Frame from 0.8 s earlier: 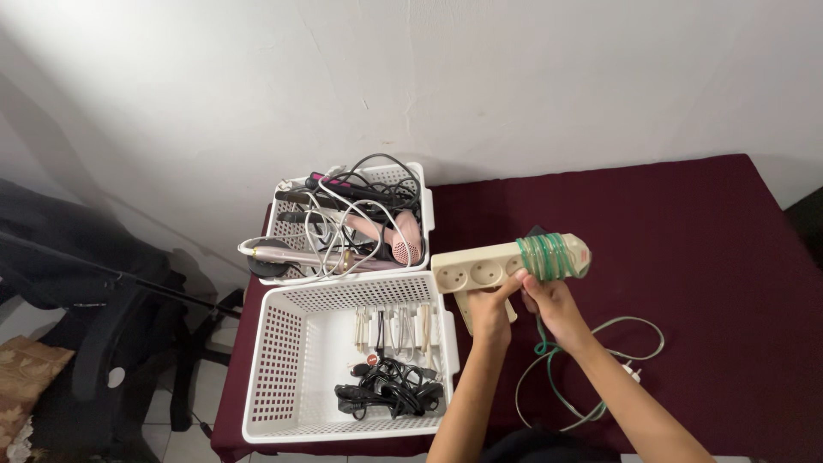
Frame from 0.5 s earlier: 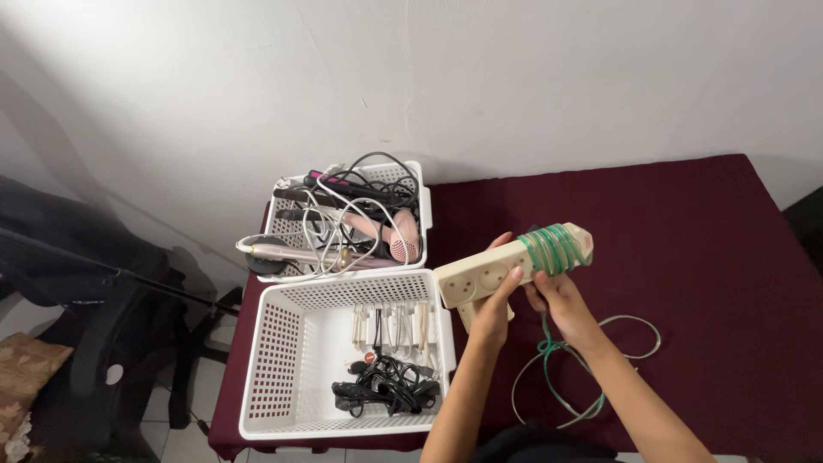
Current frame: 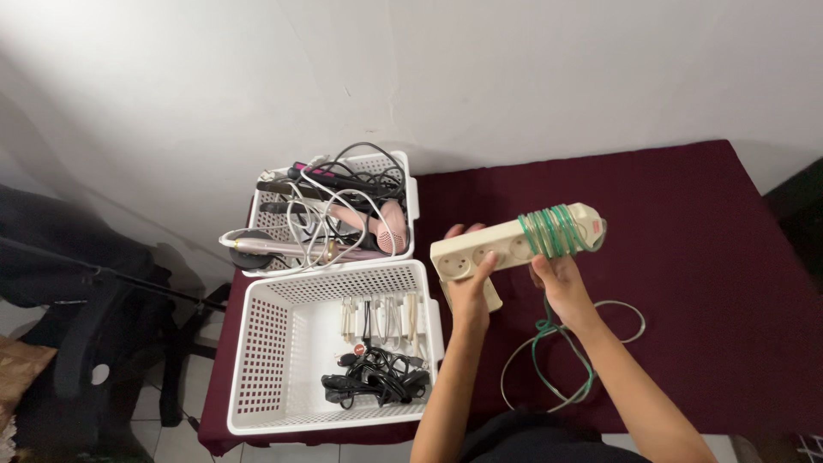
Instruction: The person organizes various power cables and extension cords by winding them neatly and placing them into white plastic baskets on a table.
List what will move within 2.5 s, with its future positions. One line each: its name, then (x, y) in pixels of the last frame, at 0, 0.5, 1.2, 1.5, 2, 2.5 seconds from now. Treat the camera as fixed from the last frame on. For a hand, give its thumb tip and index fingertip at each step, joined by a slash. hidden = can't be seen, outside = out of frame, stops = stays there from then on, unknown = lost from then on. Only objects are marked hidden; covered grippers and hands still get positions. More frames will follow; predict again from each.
cream power strip with green cord: (518, 242) (517, 245) (520, 241) (521, 240) (513, 242) (480, 334)
left hand: (496, 257)/(460, 225) (495, 270)/(487, 253) (494, 256)/(487, 244) (512, 260)/(504, 253) (484, 256)/(493, 239) (460, 287)/(469, 298)
right hand: (539, 257)/(531, 267) (543, 255)/(531, 266) (535, 258)/(532, 272) (528, 258)/(523, 272) (536, 266)/(528, 268) (515, 317)/(513, 322)

